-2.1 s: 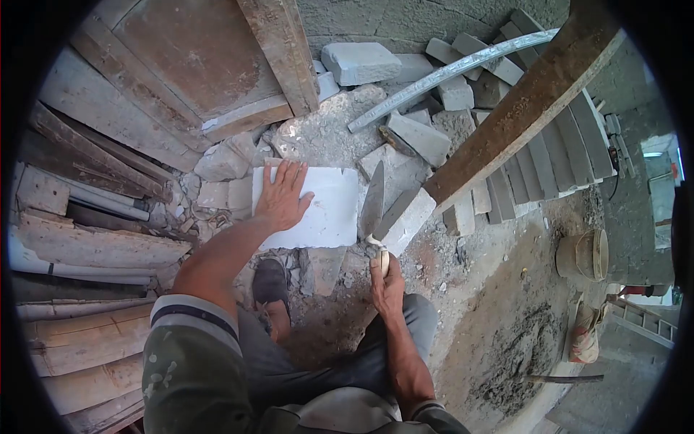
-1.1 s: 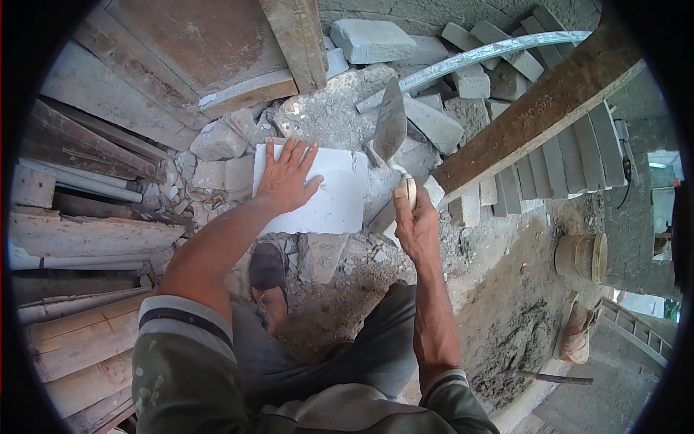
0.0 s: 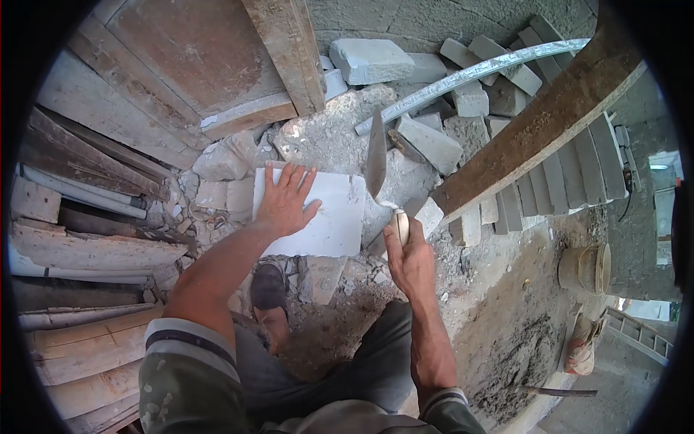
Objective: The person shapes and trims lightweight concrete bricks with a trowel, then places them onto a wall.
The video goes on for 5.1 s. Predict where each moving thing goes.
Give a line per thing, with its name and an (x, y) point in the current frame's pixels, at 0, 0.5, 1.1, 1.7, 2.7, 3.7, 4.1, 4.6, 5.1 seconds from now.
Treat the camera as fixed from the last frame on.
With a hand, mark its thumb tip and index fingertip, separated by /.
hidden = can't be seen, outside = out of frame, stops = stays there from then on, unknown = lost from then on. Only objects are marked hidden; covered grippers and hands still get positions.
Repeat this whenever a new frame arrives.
steel trowel with pale handle: (377, 169) (412, 181) (395, 177) (357, 215) (354, 232) (425, 236) (375, 239) (354, 242) (420, 208)
right hand: (386, 231)/(401, 226) (386, 235)/(401, 232) (382, 251)/(394, 248) (368, 264)/(381, 264) (360, 285)/(374, 274) (372, 284)/(390, 281) (364, 291)/(381, 285) (360, 296)/(376, 290) (386, 273)/(403, 269)

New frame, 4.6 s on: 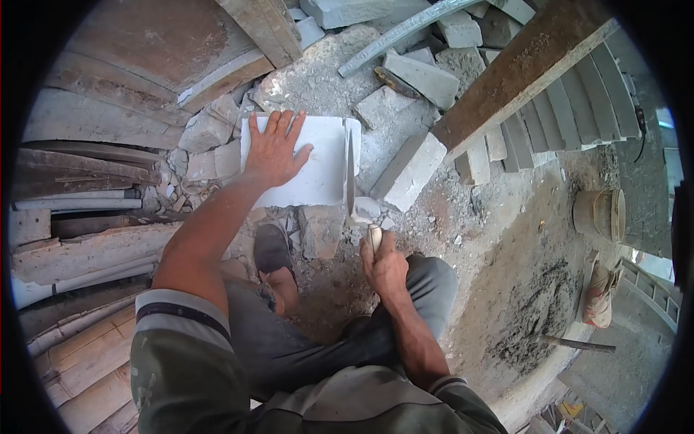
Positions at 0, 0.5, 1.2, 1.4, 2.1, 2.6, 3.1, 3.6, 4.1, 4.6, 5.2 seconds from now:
steel trowel with pale handle: (351, 187) (415, 139) (386, 106) (354, 136) (351, 133) (369, 109) (401, 123) (352, 153) (431, 130) (350, 176) (447, 157)
right hand: (364, 245)/(382, 236) (386, 214)/(405, 209) (391, 172)/(405, 174) (369, 190)/(386, 187) (366, 185)/(382, 183) (381, 173)/(399, 175) (380, 185)/(395, 184) (370, 202)/(387, 203) (396, 204)/(412, 202) (365, 222)/(381, 223) (390, 213)/(399, 214)

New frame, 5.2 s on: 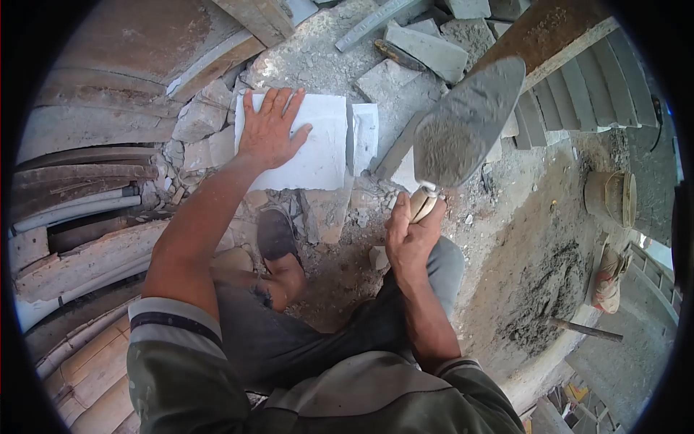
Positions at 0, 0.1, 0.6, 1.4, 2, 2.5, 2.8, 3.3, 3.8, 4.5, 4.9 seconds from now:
white lightweight concrete block: (293, 141) (292, 141) (297, 144) (278, 167) (275, 167) (274, 170) (273, 171) (275, 172) (273, 172) (264, 179) (201, 147)
steel trowel with pale handle: (459, 136) (349, 164) (420, 157) (405, 141) (319, 165) (343, 177) (335, 178) (364, 135) (345, 182) (406, 168) (454, 272)
left hand: (305, 128)/(298, 92) (303, 125)/(297, 89) (311, 123)/(299, 85) (260, 187)/(255, 142) (256, 191)/(256, 148) (257, 192)/(254, 149) (258, 191)/(254, 151) (255, 195)/(253, 151) (255, 197)/(250, 154) (256, 203)/(250, 161) (179, 183)/(151, 138)
right hand: (398, 197)/(408, 197) (375, 207)/(389, 208) (398, 207)/(396, 209) (409, 237)/(420, 217) (347, 231)/(366, 218) (363, 222)/(379, 215) (354, 223)/(368, 220) (369, 213)/(383, 207) (354, 227)/(371, 220) (369, 244)/(374, 250) (401, 369)/(413, 361)

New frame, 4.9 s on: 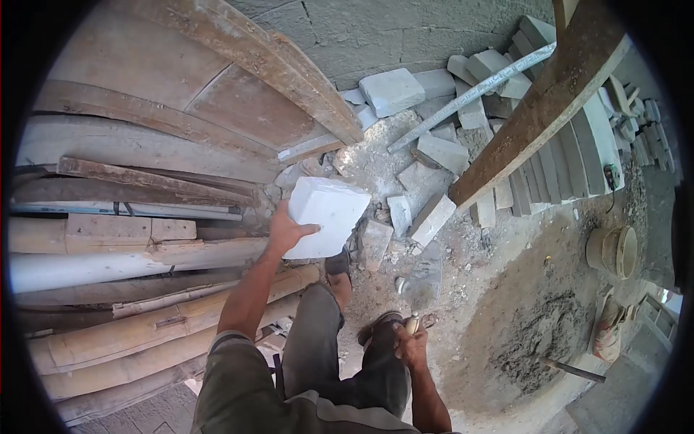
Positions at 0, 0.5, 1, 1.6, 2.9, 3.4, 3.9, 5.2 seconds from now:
white lightweight concrete block: (324, 216) (179, 223) (85, 280) hidden hidden hidden hidden hidden
steel trowel with pale handle: (424, 284) (470, 341) (459, 284) (429, 135) hidden hidden hidden hidden
left hand: (313, 229)/(297, 204) (154, 260)/(180, 232) (86, 328)/(95, 285) unknown
right hand: (394, 325)/(401, 325) (441, 392)/(450, 397) (443, 349)/(454, 350) (447, 235)/(458, 205) (331, 2)/outside outside outside outside

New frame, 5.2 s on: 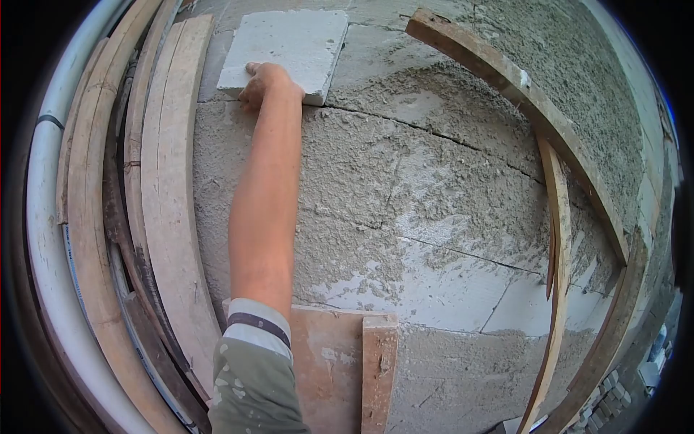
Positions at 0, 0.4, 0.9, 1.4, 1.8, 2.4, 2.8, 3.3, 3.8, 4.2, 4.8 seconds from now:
white lightweight concrete block: (285, 54) (284, 55) (278, 61) (286, 189) (329, 411) outside outside outside outside outside outside
left hand: (252, 69)/(257, 94) (251, 67)/(252, 93) (246, 68)/(231, 99) (237, 224)/(260, 206) (300, 427)/(307, 407) outside outside outside outside outside outside
right hand: outside/(453, 432) outside/(454, 433) outside outside outside unknown

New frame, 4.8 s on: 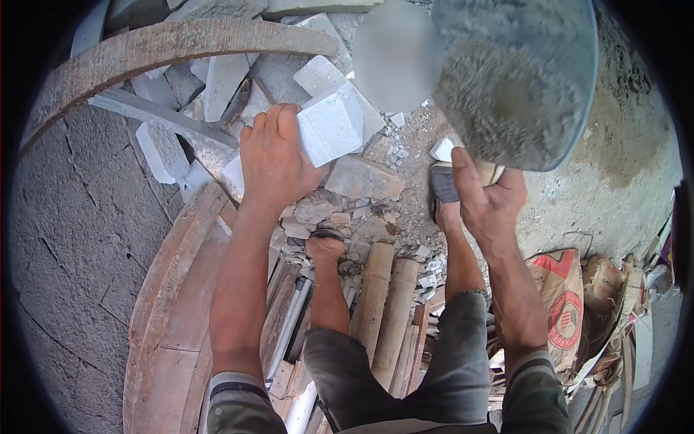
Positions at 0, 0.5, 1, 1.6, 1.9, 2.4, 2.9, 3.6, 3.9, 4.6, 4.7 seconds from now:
white lightweight concrete block: (309, 135) (306, 132) (307, 127) (308, 130) (310, 128) (313, 130) (314, 127) (317, 130) (315, 129) (298, 122) (293, 141)
steel trowel with pale handle: (510, 87) (371, 110) (477, 84) (401, 87) (379, 66) (370, 107) (389, 81) (366, 96) (364, 101) (372, 115) (402, 136)
left hand: (313, 150)/(296, 105) (314, 147)/(293, 101) (316, 156)/(296, 108) (314, 156)/(296, 108) (318, 154)/(296, 110) (309, 161)/(294, 110) (310, 162)/(293, 110) (312, 165)/(294, 114) (312, 162)/(294, 112) (304, 159)/(260, 130) (291, 152)/(259, 140)
right hand: (442, 157)/(458, 141) (432, 165)/(447, 142) (442, 157)/(457, 145) (440, 147)/(455, 141) (433, 134)/(447, 126) (424, 147)/(436, 140) (422, 147)/(434, 138) (415, 141)/(427, 133) (413, 137)/(425, 130) (412, 160)/(427, 156) (425, 186)/(440, 183)

